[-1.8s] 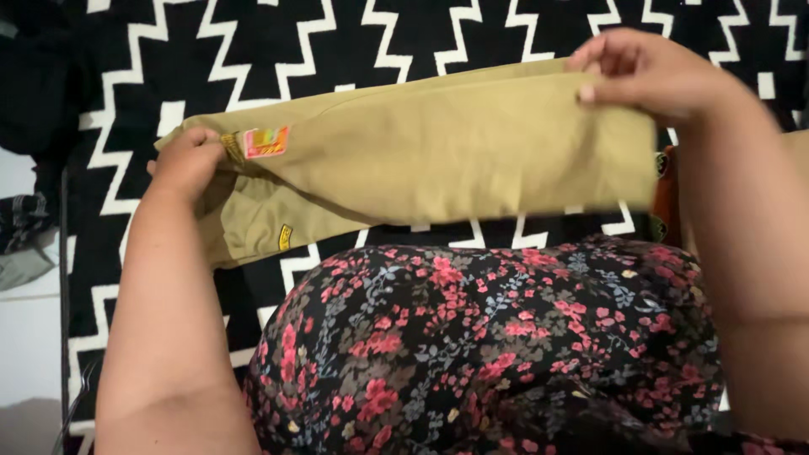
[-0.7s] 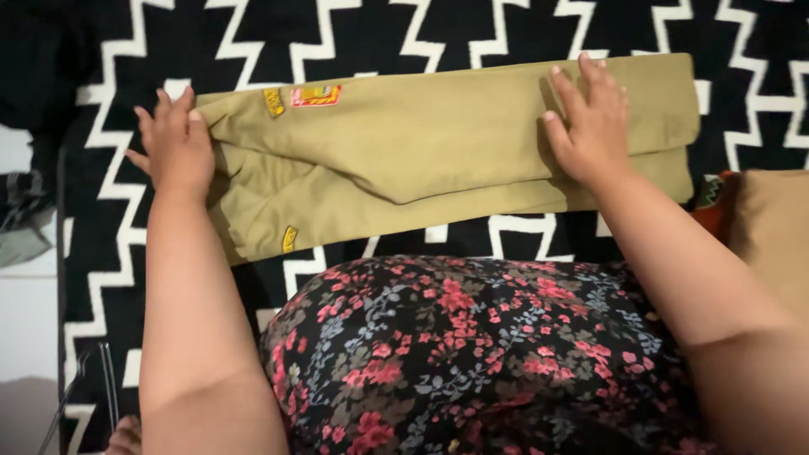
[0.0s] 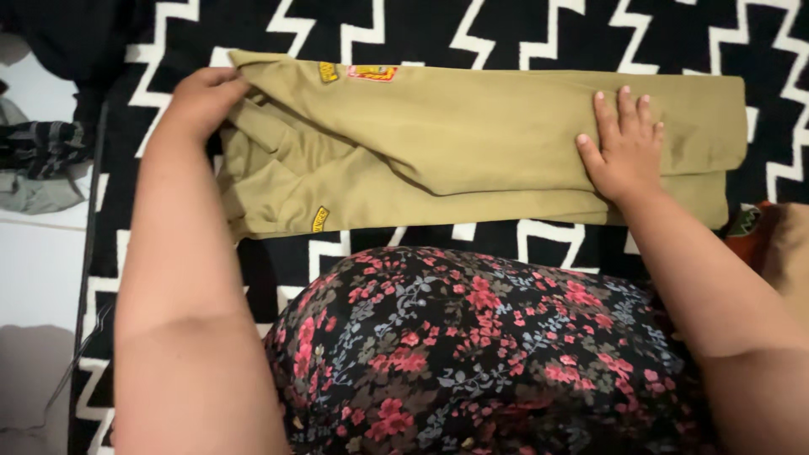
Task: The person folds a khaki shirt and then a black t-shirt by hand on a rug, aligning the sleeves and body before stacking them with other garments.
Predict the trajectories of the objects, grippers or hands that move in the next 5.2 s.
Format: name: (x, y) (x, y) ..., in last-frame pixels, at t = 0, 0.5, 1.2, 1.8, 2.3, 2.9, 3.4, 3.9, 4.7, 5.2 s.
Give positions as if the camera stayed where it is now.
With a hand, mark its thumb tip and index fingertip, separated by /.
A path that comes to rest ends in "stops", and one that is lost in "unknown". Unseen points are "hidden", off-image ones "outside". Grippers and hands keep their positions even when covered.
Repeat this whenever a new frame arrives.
khaki shirt with badges: (474, 145) (480, 145) (451, 156) (466, 156) (468, 149) (455, 145) (463, 150) (458, 157) (428, 172) (435, 171)
left hand: (239, 85)/(234, 71) (251, 94)/(255, 43) (233, 102)/(216, 100) (306, 122)/(294, 77) (275, 114)/(246, 58) (237, 91)/(235, 96) (254, 116)/(260, 116) (261, 110)/(229, 67) (350, 170)/(317, 110) (341, 170)/(297, 108)
right hand: (579, 140)/(599, 96) (584, 150)/(606, 106) (650, 165)/(624, 138) (638, 164)/(638, 130) (604, 170)/(637, 127) (667, 155)/(707, 128) (696, 154)/(715, 156) (697, 153)/(709, 155) (581, 147)/(597, 159) (602, 146)/(632, 127)

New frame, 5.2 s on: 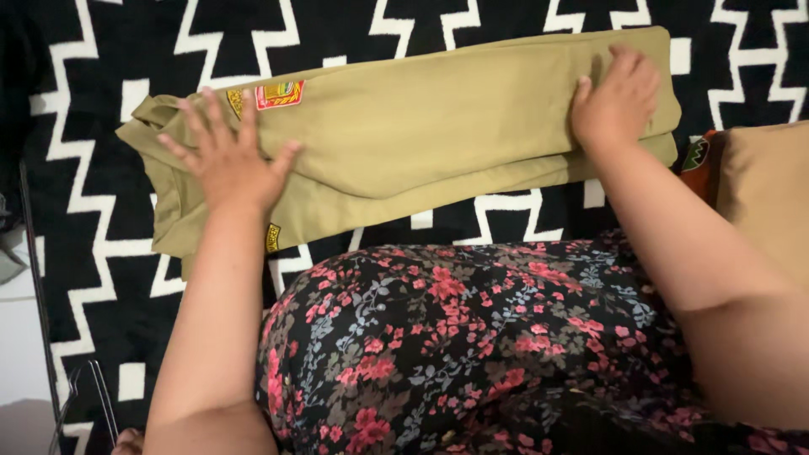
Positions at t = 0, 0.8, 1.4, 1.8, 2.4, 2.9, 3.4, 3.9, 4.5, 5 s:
khaki shirt with badges: (411, 133) (412, 109) (430, 88) (315, 107) (285, 107) (301, 113) (263, 144) (344, 135) (656, 263) outside
left hand: (309, 149)/(247, 88) (325, 96)/(325, 73) (448, 92)/(465, 65) (213, 36)/(267, 4) (104, 100)/(177, 80) (265, 102)/(212, 46) (247, 98)/(240, 107) (282, 105)/(342, 64) (691, 187)/(787, 165) outside
right hand: (581, 80)/(611, 54) (627, 61)/(652, 66) (632, 68)/(643, 75) (358, 18)/(366, 13) (382, 108)/(389, 49) (341, 88)/(357, 19) (296, 130)/(288, 103) (379, 354)/(352, 312) outside outside

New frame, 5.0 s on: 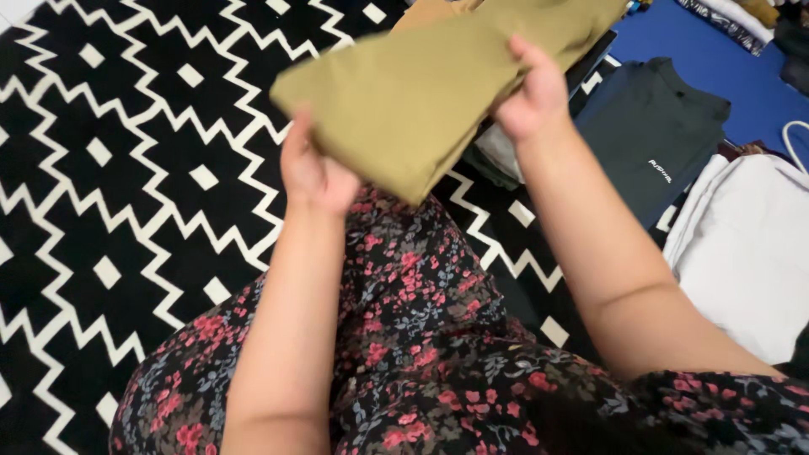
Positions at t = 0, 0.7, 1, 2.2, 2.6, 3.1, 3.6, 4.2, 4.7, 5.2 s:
khaki shirt with badges: (417, 101) (413, 76) (411, 76) hidden hidden hidden hidden hidden hidden hidden
black t-shirt: outside outside outside outside outside outside outside (17, 282) outside outside
left hand: (300, 110)/(338, 84) (346, 155)/(337, 143) (351, 152)/(333, 148) outside outside outside (53, 338)/(59, 324) outside outside outside
right hand: (515, 36)/(482, 27) (475, 100)/(458, 94) (479, 95)/(472, 90) (131, 272)/(109, 253) (182, 275)/(150, 249) (179, 282)/(144, 257) (43, 246)/(66, 255) (113, 266)/(121, 229) (67, 222)/(73, 202) outside

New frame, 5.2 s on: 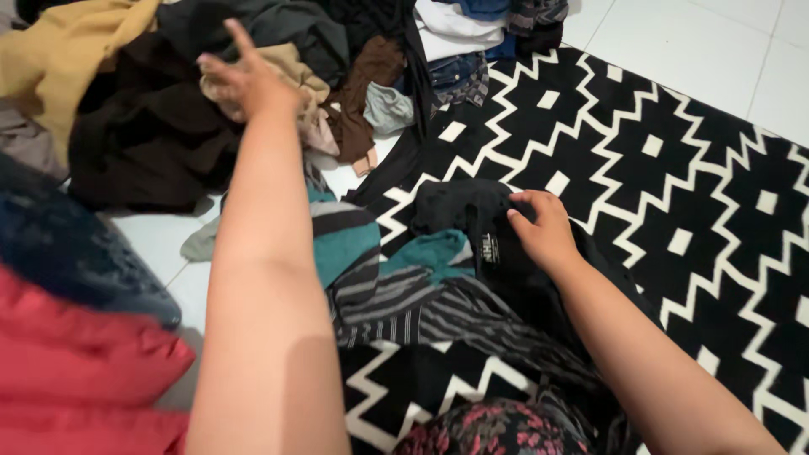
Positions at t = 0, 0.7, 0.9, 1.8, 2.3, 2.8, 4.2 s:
black t-shirt: (506, 240) (539, 241) (555, 255) outside outside outside outside
beige garment: (288, 73) (430, 271) hidden hidden hidden hidden hidden
left hand: (307, 87)/(234, 26) (370, 228)/(362, 202) (412, 310)/(399, 260) (643, 370)/(632, 330) (559, 343)/(541, 314) (688, 366)/(699, 266) outside
right hand: (515, 215)/(521, 199) (569, 269)/(568, 257) (586, 311)/(640, 286) outside outside outside unknown

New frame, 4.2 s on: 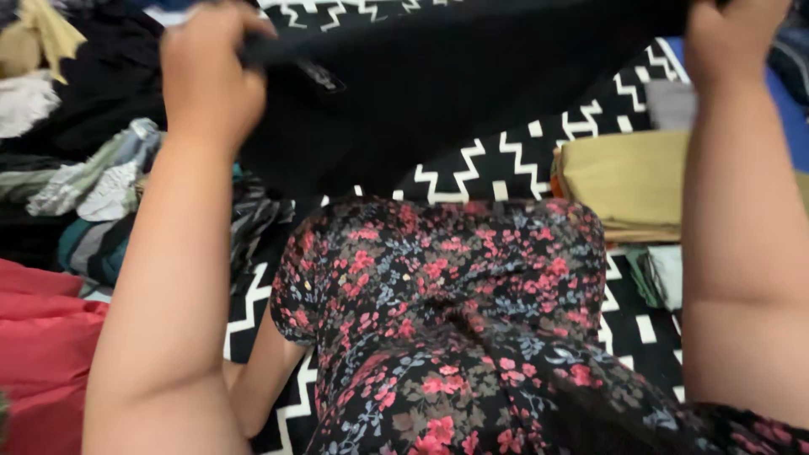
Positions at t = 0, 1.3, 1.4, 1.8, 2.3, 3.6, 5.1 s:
black t-shirt: (417, 82) (412, 189) (411, 186) (412, 192) (438, 202) (428, 187) (460, 185)
left hand: (248, 73)/(260, 48) (354, 198)/(341, 162) (339, 206)/(332, 169) (256, 158)/(254, 141) (399, 226)/(383, 217) (291, 138)/(304, 119) (286, 154)/(279, 117)

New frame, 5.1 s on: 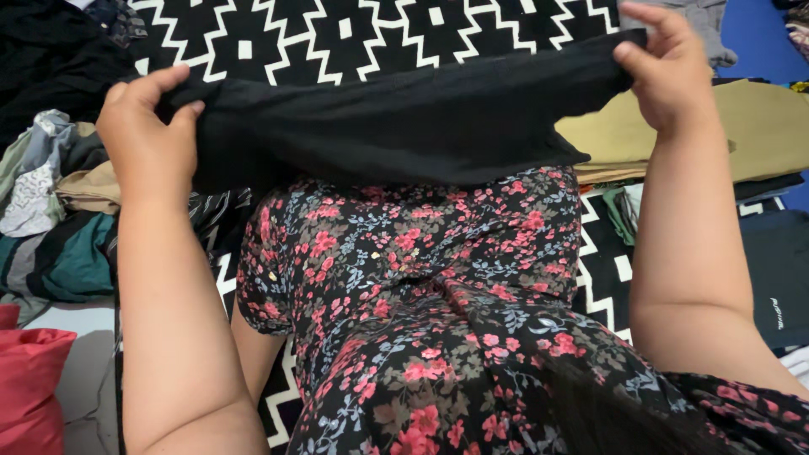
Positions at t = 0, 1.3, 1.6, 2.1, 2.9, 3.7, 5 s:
black t-shirt: (404, 126) outside (399, 75) (401, 118) outside (383, 126) (381, 143)
left hand: (200, 115)/(180, 69) outside (236, 197)/(227, 178) (178, 213)/(178, 186) outside (239, 234)/(247, 207) (199, 229)/(202, 209)
right hand: (616, 54)/(620, 16) outside (603, 105)/(598, 86) (624, 140)/(624, 118) outside (590, 166)/(573, 158) (551, 138)/(551, 139)

